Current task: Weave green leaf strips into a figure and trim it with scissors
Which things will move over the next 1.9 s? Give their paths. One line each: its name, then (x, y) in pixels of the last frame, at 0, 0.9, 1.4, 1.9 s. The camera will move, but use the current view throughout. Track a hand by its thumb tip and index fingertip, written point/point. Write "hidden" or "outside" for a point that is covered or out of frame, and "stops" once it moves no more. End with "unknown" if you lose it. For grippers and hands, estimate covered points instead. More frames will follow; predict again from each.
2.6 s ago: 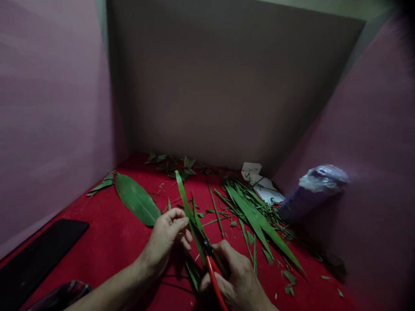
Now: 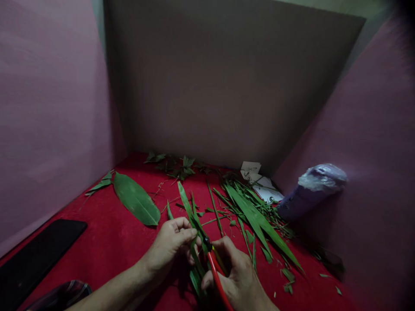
woven green leaf strip figure: (195, 227) (198, 228) (192, 220) (189, 216)
left hand: (200, 229)/(193, 235) (205, 239)/(199, 243) (194, 222)/(190, 226) (190, 217)/(185, 218)
right hand: (205, 280)/(212, 259) (207, 274)/(211, 257) (209, 267)/(209, 256) (207, 271)/(211, 255)

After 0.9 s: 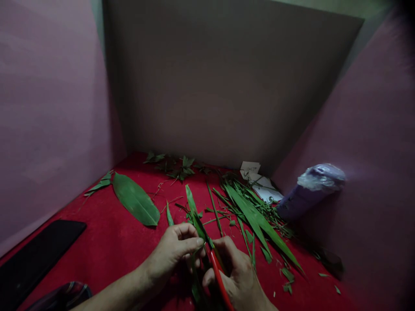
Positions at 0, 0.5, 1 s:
woven green leaf strip figure: (198, 228) (192, 221) (189, 217)
left hand: (205, 239)/(199, 243) (194, 222)/(190, 227) (190, 218)/(185, 219)

